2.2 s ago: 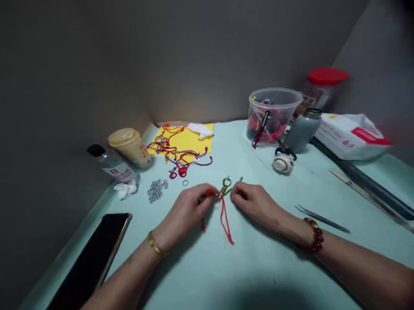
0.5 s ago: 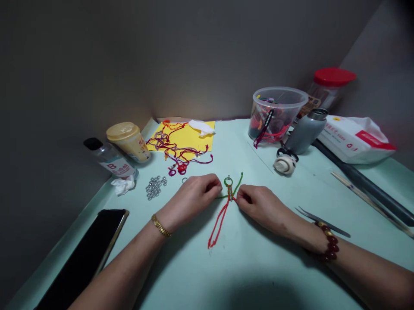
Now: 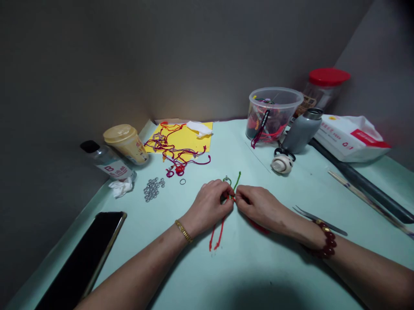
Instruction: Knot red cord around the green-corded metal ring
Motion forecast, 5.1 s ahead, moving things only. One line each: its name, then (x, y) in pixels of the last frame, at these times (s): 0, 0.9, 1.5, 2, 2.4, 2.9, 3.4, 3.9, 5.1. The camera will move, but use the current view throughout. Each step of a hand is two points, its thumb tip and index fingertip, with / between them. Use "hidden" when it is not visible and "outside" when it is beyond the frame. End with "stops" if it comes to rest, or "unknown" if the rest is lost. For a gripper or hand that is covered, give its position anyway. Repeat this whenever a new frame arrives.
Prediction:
left hand: (228, 201)/(232, 200) (225, 202)/(230, 200) (228, 201)/(231, 200) (227, 201)/(231, 201) (227, 201)/(231, 201) (223, 198)/(229, 195) (219, 198)/(225, 201) (221, 195)/(226, 199) (208, 183)/(210, 187)
right hand: (239, 200)/(241, 206) (245, 196)/(239, 199) (239, 205)/(239, 209) (242, 209)/(238, 213) (241, 210)/(238, 213) (238, 208)/(242, 212) (230, 202)/(237, 203) (234, 198)/(235, 201) (234, 198)/(234, 201)

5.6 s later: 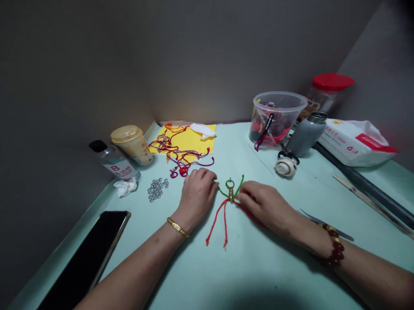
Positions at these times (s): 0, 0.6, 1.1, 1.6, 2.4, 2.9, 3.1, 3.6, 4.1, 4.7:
left hand: (216, 182)/(217, 183) (228, 193)/(229, 193) (230, 217)/(240, 209) (231, 215)/(232, 220) (230, 216)/(232, 223) (231, 218)/(231, 222) (230, 216)/(231, 221) (223, 214)/(219, 218) (220, 203)/(222, 207) (237, 188)/(240, 206)
right hand: (239, 195)/(241, 200) (237, 194)/(235, 197) (239, 195)/(238, 199) (237, 192)/(236, 195) (239, 192)/(235, 191) (239, 191)/(236, 192) (241, 195)/(239, 197) (237, 204)/(230, 202) (235, 199)/(234, 200) (237, 198)/(238, 202)

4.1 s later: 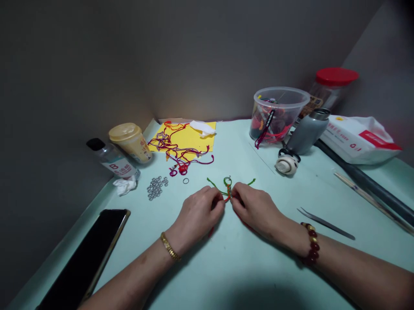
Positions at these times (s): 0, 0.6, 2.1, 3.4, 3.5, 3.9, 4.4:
left hand: (219, 202)/(221, 206) (237, 187)/(239, 204) (238, 199)/(236, 207) (230, 199)/(229, 200) (229, 199)/(229, 202) (226, 193)/(228, 187) (232, 202)/(235, 198)
right hand: (235, 198)/(233, 199) (237, 197)/(238, 201) (238, 200)/(240, 205) (238, 199)/(238, 204) (239, 200)/(238, 205) (240, 200)/(242, 207) (238, 190)/(229, 192)

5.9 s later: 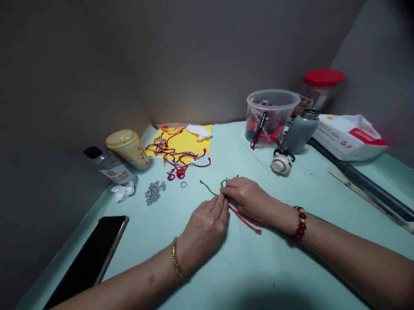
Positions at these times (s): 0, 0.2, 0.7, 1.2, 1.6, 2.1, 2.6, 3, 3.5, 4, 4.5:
left hand: (225, 214)/(231, 200) (225, 215)/(231, 202) (221, 207)/(224, 203) (220, 203)/(226, 198) (219, 197)/(222, 201) (223, 197)/(224, 200) (231, 207)/(236, 206) (231, 208)/(232, 209) (230, 208)/(226, 215) (232, 208)/(228, 213) (216, 193)/(219, 196)
right hand: (232, 194)/(226, 201) (236, 192)/(224, 194) (234, 191)/(223, 193) (235, 191)/(226, 193) (233, 195)/(233, 201) (232, 197)/(230, 200) (238, 193)/(230, 196) (234, 193)/(232, 199) (231, 193)/(232, 198) (231, 193)/(230, 196) (238, 188)/(231, 189)

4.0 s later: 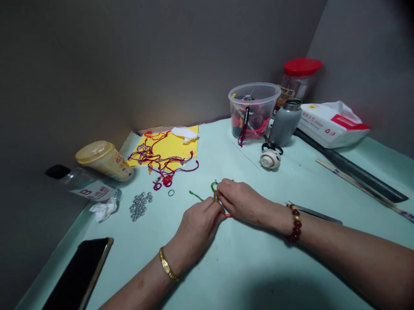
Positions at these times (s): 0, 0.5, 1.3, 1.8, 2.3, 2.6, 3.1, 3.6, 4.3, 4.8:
left hand: (224, 214)/(220, 220) (205, 200)/(209, 203) (212, 211)/(212, 213) (208, 210)/(210, 215) (208, 208)/(209, 212) (209, 210)/(214, 206) (209, 205)/(212, 210) (209, 206)/(212, 211) (208, 199)/(211, 208) (207, 199)/(210, 208)
right hand: (222, 197)/(221, 200) (228, 191)/(220, 193) (225, 209)/(224, 209) (225, 207)/(218, 208) (225, 206)/(222, 204) (225, 207)/(224, 207) (219, 207)/(224, 210) (218, 202)/(225, 206) (221, 202)/(217, 205) (225, 205)/(215, 205)

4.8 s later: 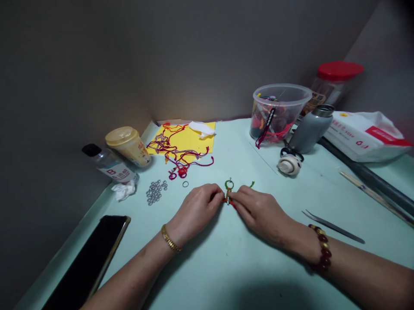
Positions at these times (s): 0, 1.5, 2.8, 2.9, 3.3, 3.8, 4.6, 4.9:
left hand: (221, 193)/(223, 202) (234, 181)/(227, 199) (204, 205)/(206, 212) (202, 207)/(204, 214) (202, 208)/(204, 212) (220, 202)/(220, 205) stops
right hand: (238, 202)/(228, 200) (232, 193)/(234, 203) (258, 203)/(260, 211) (260, 203)/(260, 210) (260, 204)/(262, 213) (236, 200)/(237, 207) (242, 199)/(239, 203) (240, 201)/(239, 204)

